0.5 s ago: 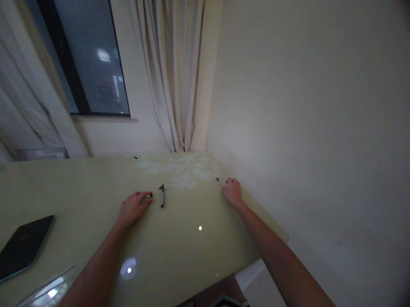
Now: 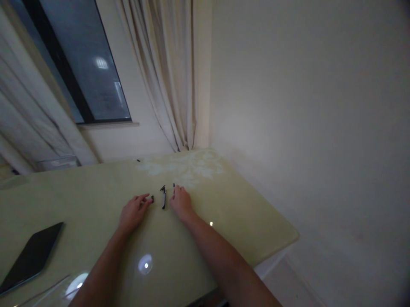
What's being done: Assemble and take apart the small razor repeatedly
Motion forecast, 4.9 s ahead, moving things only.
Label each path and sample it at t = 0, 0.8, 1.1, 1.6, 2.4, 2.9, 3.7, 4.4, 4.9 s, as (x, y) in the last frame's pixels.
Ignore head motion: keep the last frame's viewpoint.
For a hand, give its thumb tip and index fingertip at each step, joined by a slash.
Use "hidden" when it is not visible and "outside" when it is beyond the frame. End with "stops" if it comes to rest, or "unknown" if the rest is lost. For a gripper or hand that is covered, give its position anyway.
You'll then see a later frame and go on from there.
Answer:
black and silver razor handle: (165, 199) (163, 200) (160, 194) (187, 187) (180, 198) (220, 177) (211, 180) (188, 194) (187, 201)
small razor blade cartridge: (152, 199) (152, 199) (152, 199) (152, 199) (152, 199) (152, 199) (152, 199) (180, 199) (178, 202)
small razor blade cartridge: (163, 188) (162, 189) (160, 186) (183, 182) (172, 199) (199, 189) (203, 187) stops
left hand: (149, 199)/(149, 195) (168, 205)/(160, 213) (160, 202)/(158, 210) (177, 203)/(177, 208) (170, 203)/(171, 195) (197, 194)/(197, 188) (148, 204)/(143, 197) (184, 204)/(181, 195) (181, 200)/(183, 205)
right hand: (175, 196)/(174, 191) (184, 194)/(184, 193) (183, 191)/(184, 196) (183, 191)/(181, 197) (182, 193)/(185, 209) (222, 167)/(216, 182) (211, 171)/(206, 184) (182, 200)/(179, 204) (182, 202)/(180, 201)

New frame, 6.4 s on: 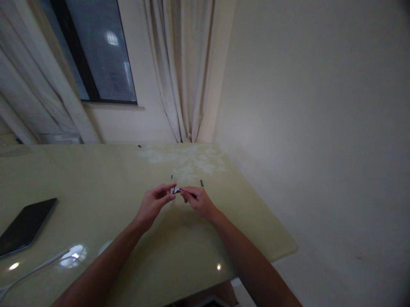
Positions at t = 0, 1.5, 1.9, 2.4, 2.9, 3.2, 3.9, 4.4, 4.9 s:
black and silver razor handle: (183, 192) (212, 179) (213, 185) stops
white toothbrush with dark bristles: (172, 181) (172, 189) (187, 178) (221, 175) (221, 179) (221, 178) (195, 181) (191, 187) (193, 184)
small razor blade cartridge: (173, 190) (208, 175) stops
small razor blade cartridge: (202, 182) (202, 182) (202, 182) (202, 182) (201, 181) (200, 182) (182, 188) (181, 190) (187, 194)
left hand: (176, 194)/(176, 186) (172, 198)/(166, 206) (183, 192)/(178, 199) (201, 186)/(195, 177) (201, 184)/(199, 180) (201, 185)/(198, 179) (181, 195)/(179, 186) (184, 195)/(181, 185) (185, 198)/(183, 194)
right hand: (181, 192)/(177, 196) (209, 179)/(210, 182) (198, 173)/(196, 182) (222, 177)/(219, 181) (222, 179)/(222, 180) (224, 176)/(224, 177) (189, 182)/(189, 186) (183, 189)/(184, 192) (186, 190)/(190, 192)

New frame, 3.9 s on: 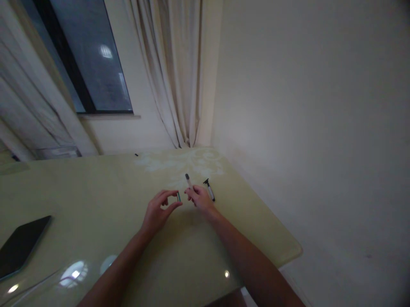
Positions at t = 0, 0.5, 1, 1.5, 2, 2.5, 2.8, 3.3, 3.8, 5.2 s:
white toothbrush with dark bristles: (192, 188) (189, 194) (190, 192) (188, 195) (188, 192) (186, 192) (186, 192) (186, 193) stops
small razor blade cartridge: (179, 197) (178, 200) (185, 203) (182, 204) (180, 201) (171, 193) (171, 193) (170, 192) (171, 195) (173, 196)
left hand: (179, 204)/(177, 195) (182, 203)/(179, 194) (184, 207)/(182, 203) (184, 208)/(185, 196) (182, 204)/(181, 194) (174, 197)/(172, 188) stops
right hand: (188, 189)/(187, 193) (181, 197)/(183, 201) (185, 198)/(188, 200) (181, 201)/(183, 202) (184, 192)/(181, 200) (183, 195)/(179, 189) (183, 196)/(179, 191) (182, 197)/(180, 194) stops

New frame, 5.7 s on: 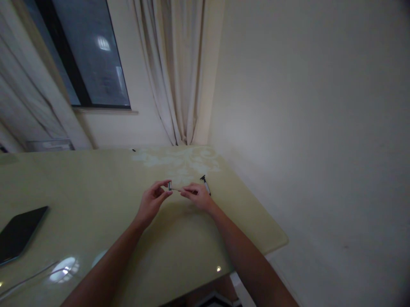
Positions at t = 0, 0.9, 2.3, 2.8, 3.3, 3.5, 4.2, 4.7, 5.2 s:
right hand: (179, 192)/(179, 191) (181, 192)/(181, 190) (181, 191)/(180, 191) (181, 192)/(181, 195) (181, 192)/(181, 197) stops

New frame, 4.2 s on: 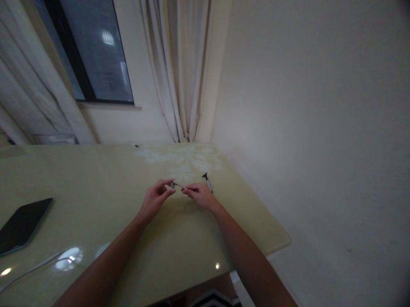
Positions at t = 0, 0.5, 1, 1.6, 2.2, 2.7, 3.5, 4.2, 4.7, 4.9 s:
white toothbrush with dark bristles: (186, 188) (186, 189) (186, 189) (186, 189) (183, 190) (186, 185) (185, 186) (187, 183) (219, 175) (221, 177)
small razor blade cartridge: (173, 185) (173, 185) (173, 185) (173, 185) (173, 183) (170, 182) (171, 183) (172, 183) (186, 184) (197, 183)
left hand: (175, 189)/(174, 182) (175, 189)/(174, 181) (176, 189)/(175, 181) (175, 189)/(175, 181) (174, 187)/(173, 179) (173, 186)/(173, 178) (174, 187)/(173, 179) (174, 186)/(173, 179) (189, 188)/(186, 181) (197, 185)/(195, 180)
right hand: (182, 191)/(184, 196) (182, 191)/(184, 196) (182, 191)/(184, 196) (182, 190)/(184, 197) (181, 193)/(179, 194) (183, 188)/(180, 192) (182, 189)/(178, 189) (185, 184)/(181, 184) (222, 178)/(220, 181) (224, 180)/(222, 182)

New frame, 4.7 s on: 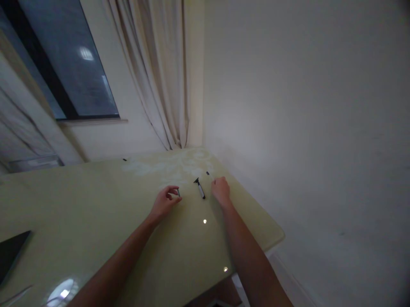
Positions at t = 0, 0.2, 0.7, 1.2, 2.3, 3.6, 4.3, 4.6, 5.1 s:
black and silver razor handle: (201, 189) (201, 189) (201, 189) (201, 189) (189, 190) (140, 201) stops
white toothbrush with dark bristles: (211, 178) (214, 180) (210, 182) (209, 182) (214, 188) (179, 186) (156, 197) stops
small razor blade cartridge: (196, 180) (196, 180) (196, 180) (196, 180) (186, 184) (137, 191) stops
small razor blade cartridge: (179, 193) (190, 189) (187, 191) (187, 190) (135, 201) (130, 202) stops
left hand: (182, 196)/(179, 189) (191, 192)/(188, 187) (189, 193)/(186, 188) (188, 192)/(186, 188) (135, 202)/(134, 200) (153, 202)/(145, 211) (148, 206)/(143, 215) (136, 203)/(130, 212) (131, 200)/(126, 204)
right hand: (215, 181)/(214, 183) (217, 183)/(216, 185) (211, 181)/(211, 179) (213, 185)/(211, 185) (193, 194)/(190, 190) (182, 193)/(180, 189) (153, 205)/(154, 203) stops

